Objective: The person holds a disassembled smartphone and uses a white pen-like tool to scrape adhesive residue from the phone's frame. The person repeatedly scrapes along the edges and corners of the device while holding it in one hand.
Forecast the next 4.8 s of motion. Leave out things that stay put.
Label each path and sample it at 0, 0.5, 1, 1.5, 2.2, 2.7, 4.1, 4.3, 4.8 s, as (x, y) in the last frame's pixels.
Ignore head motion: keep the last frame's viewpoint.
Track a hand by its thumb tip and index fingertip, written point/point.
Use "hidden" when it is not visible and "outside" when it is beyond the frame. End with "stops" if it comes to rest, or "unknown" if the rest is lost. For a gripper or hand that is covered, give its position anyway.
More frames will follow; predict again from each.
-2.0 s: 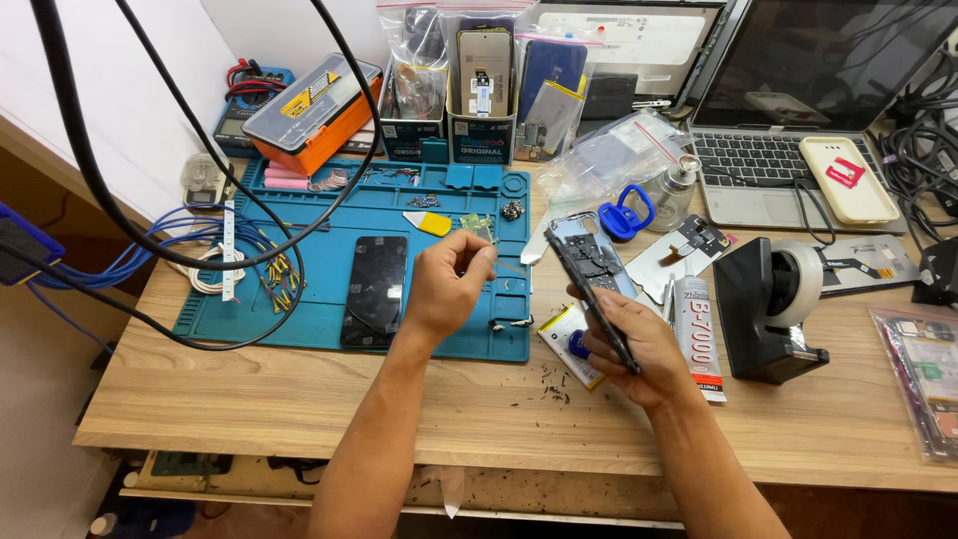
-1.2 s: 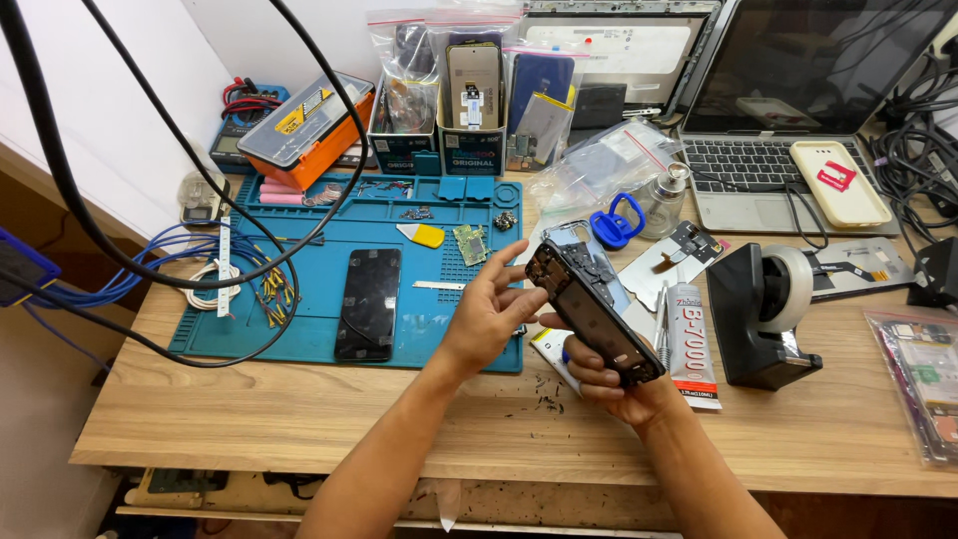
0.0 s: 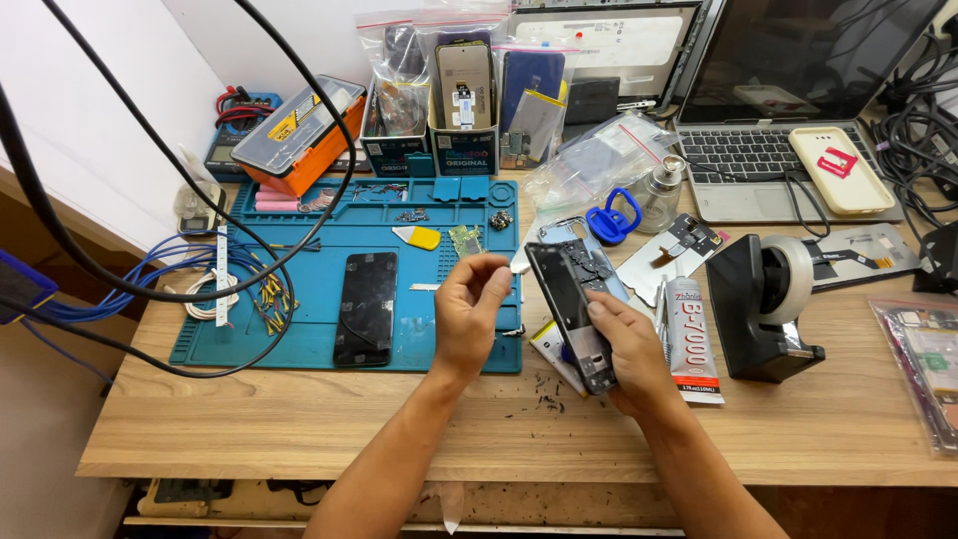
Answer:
disassembled smartphone frame: (573, 316) (591, 294) (601, 290) (636, 281) (501, 286) (491, 288) stops
white phone battery with yellow edges: (554, 356) (554, 356) (554, 356) (554, 356) (554, 356) (554, 356) (570, 348) (570, 341) (630, 282)
blue-handled pry tool: (578, 355) (578, 355) (578, 355) (578, 355) (578, 355) (635, 339) hidden hidden (633, 369)
left hand: (507, 277)/(512, 267) (570, 313)/(566, 310) (561, 310)/(559, 321) (544, 322)/(554, 312) (491, 264)/(516, 256) (478, 262)/(503, 249) (472, 260)/(496, 247) stops
right hand: (594, 317)/(572, 306) (633, 313)/(629, 281) (642, 308)/(643, 277) (682, 297)/(679, 269) (600, 352)/(608, 339) (642, 362)/(654, 342) (590, 370)/(587, 365) (603, 359)/(588, 362) (645, 306)/(653, 297)

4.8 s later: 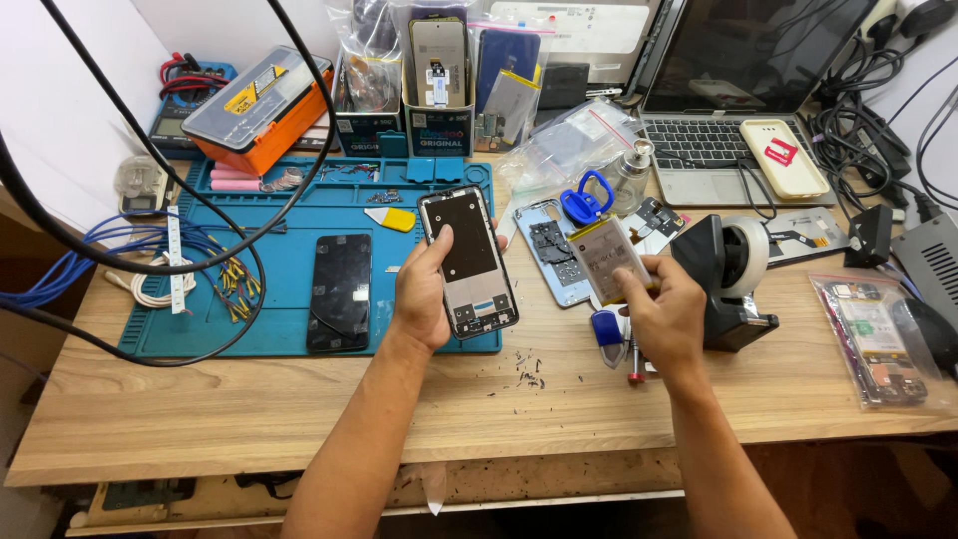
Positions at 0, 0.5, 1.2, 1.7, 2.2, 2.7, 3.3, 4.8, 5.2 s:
disassembled smartphone frame: (469, 262) (480, 266) (506, 286) (519, 303) (527, 323) (526, 326) (528, 328) (517, 315) (474, 277)
white phone battery with yellow edges: (609, 258) (554, 228) (566, 242) (565, 228) stops
left hand: (453, 234)/(476, 221) (461, 235)/(495, 227) (474, 247)/(522, 240) (499, 260)/(540, 258) (518, 270)/(561, 284) (522, 277)/(563, 286) (526, 277)/(563, 286) (505, 261)/(551, 275) (450, 234)/(494, 229)
right hand: (622, 281)/(629, 273) (579, 250)/(571, 246) (560, 232)/(549, 228) (558, 251)/(555, 234) (557, 256)/(553, 256) (557, 261)/(557, 260) (554, 266)/(557, 265) (585, 255)/(582, 270) (543, 324)/(546, 330)

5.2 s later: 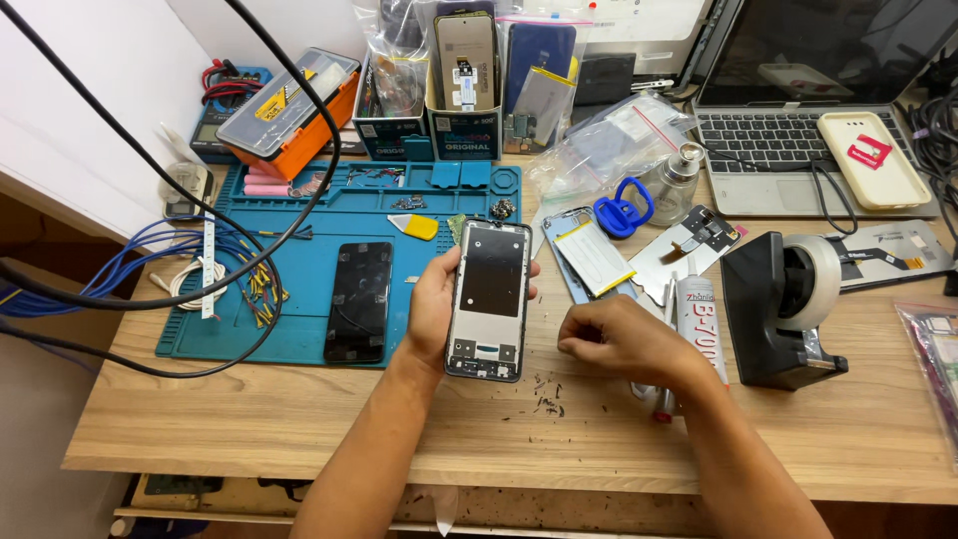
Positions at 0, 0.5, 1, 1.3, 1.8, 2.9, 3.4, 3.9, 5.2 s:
disassembled smartphone frame: (489, 299) (527, 337) (545, 360) (548, 365) (547, 358) (539, 361) (543, 369) (516, 326) (531, 354)
left hand: (465, 253)/(513, 248) (524, 279)/(572, 290) (559, 307)/(593, 324) (574, 313)/(601, 342) (554, 302)/(591, 325) (545, 311)/(591, 321) (564, 314)/(596, 331) (501, 271)/(554, 282) (532, 290)/(581, 301)
right hand: (567, 348)/(570, 355) (602, 290)/(593, 277) (586, 291)/(589, 296) (594, 293)/(602, 302) (615, 283)/(618, 295) (586, 293)/(583, 288) (587, 292)/(595, 303) (596, 314)/(601, 332) (596, 293)/(586, 282)

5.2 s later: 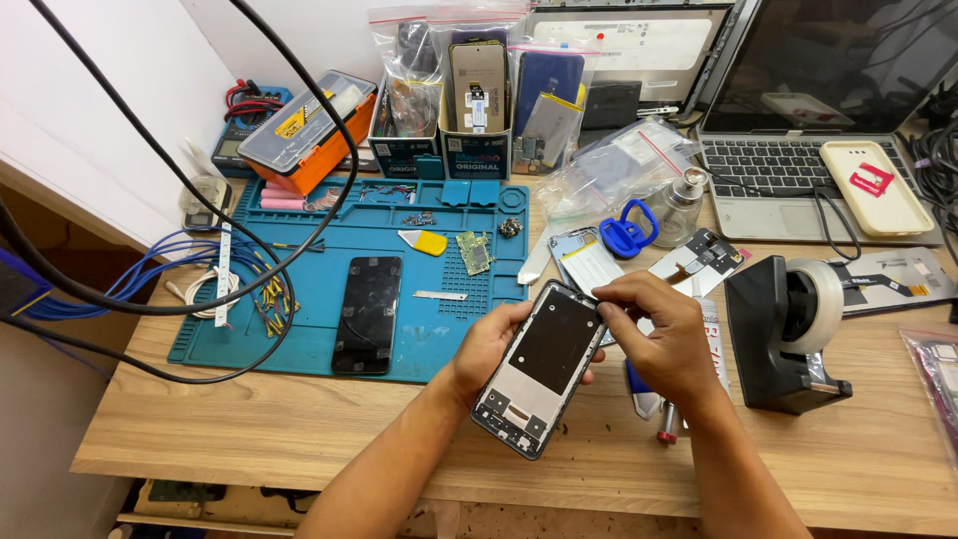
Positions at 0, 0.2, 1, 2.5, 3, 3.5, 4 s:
disassembled smartphone frame: (539, 370) (542, 372) (546, 380) (491, 311) (508, 322) (546, 339) (552, 343)
left hand: (542, 307)/(589, 319) (548, 322)/(592, 333) (556, 327)/(596, 350) (466, 266)/(525, 259) (482, 279)/(523, 270) (526, 321)/(569, 301) (529, 322)/(575, 305)
right hand: (604, 312)/(595, 301) (608, 314)/(586, 308) (603, 323)/(595, 322) (563, 371)/(558, 371) (572, 327)/(566, 322) (579, 311)/(579, 314) (590, 310)/(588, 322)

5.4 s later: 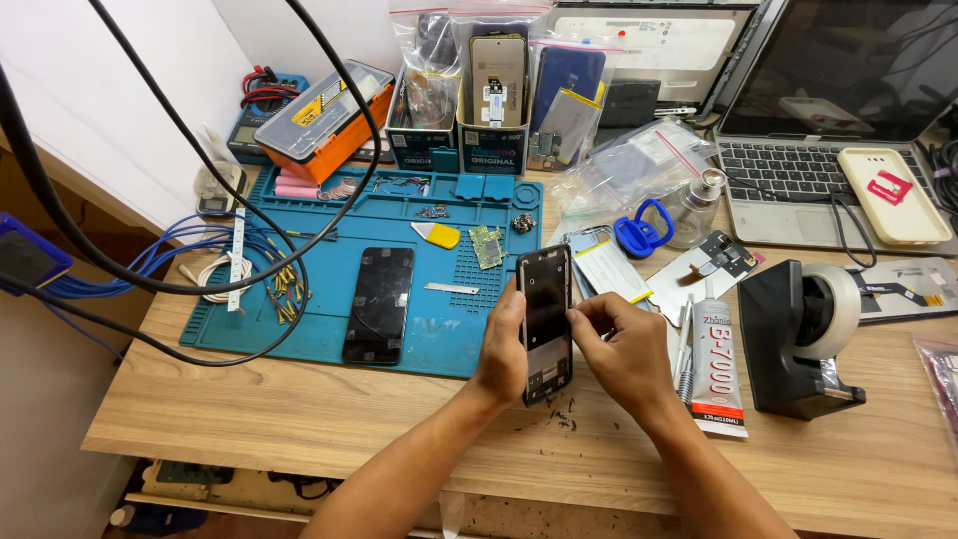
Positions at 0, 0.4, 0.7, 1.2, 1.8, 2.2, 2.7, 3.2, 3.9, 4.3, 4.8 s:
disassembled smartphone frame: (546, 323) (564, 329) (563, 334) (547, 331) (514, 307) (525, 314) (554, 329) (540, 325) (520, 310) (543, 321) (553, 324)
left hand: (527, 302)/(567, 278) (541, 318)/(578, 293) (543, 320)/(578, 295) (525, 287)/(568, 287) (477, 270)/(523, 258) (488, 276)/(539, 262) (539, 302)/(578, 281) (525, 281)/(563, 274) (485, 278)/(531, 256) (517, 295)/(552, 268) (536, 308)/(569, 281)
right hand: (575, 317)/(576, 325) (588, 323)/(589, 327) (590, 328)/(590, 335) (591, 328)/(588, 342) (568, 356)/(567, 365) (579, 323)/(567, 329) (588, 317)/(583, 329) (583, 326)/(582, 339) (573, 328)/(563, 331) (573, 321)/(569, 324) (579, 327)/(580, 335)

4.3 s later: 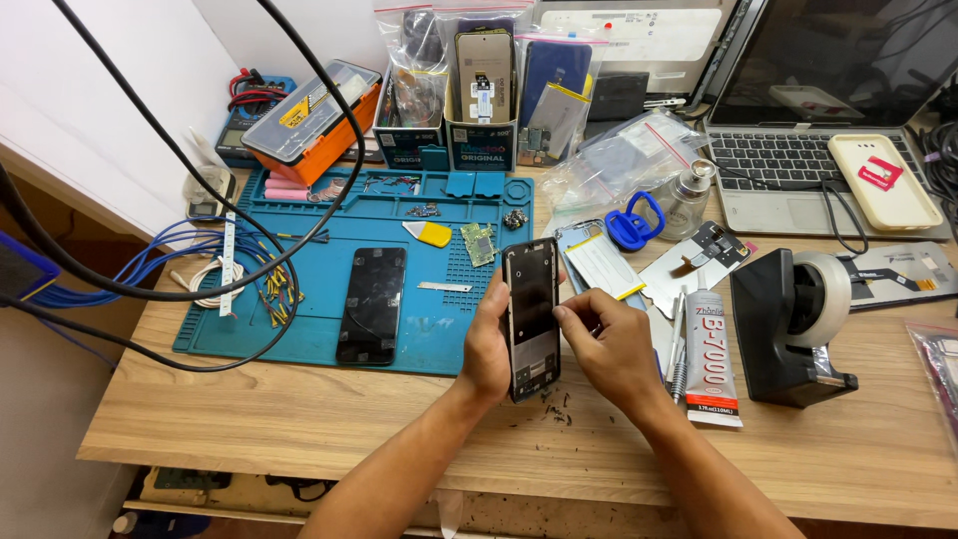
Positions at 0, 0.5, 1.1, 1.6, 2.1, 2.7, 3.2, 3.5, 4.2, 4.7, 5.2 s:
disassembled smartphone frame: (533, 317) (542, 321) (534, 322) (521, 314) (544, 325) (509, 307) (518, 313) (532, 320) (536, 321) (503, 302) (504, 302)
left hand: (506, 293)/(541, 264) (524, 306)/(558, 277) (508, 288)/(556, 275) (486, 278)/(536, 262) (528, 308)/(563, 279) (475, 274)/(519, 257) (486, 281)/(534, 264) (508, 289)/(551, 267) (506, 284)/(551, 275) (463, 266)/(507, 251) (466, 268)/(510, 254)
right hand: (564, 317)/(561, 320) (570, 322)/(572, 331) (576, 326)/(572, 337) (563, 325)/(559, 326) (571, 321)/(572, 330) (571, 336)/(573, 351) (559, 326)/(558, 330) (564, 324)/(565, 334) (576, 328)/(573, 341) (560, 342)/(560, 349) (559, 330)/(549, 333)

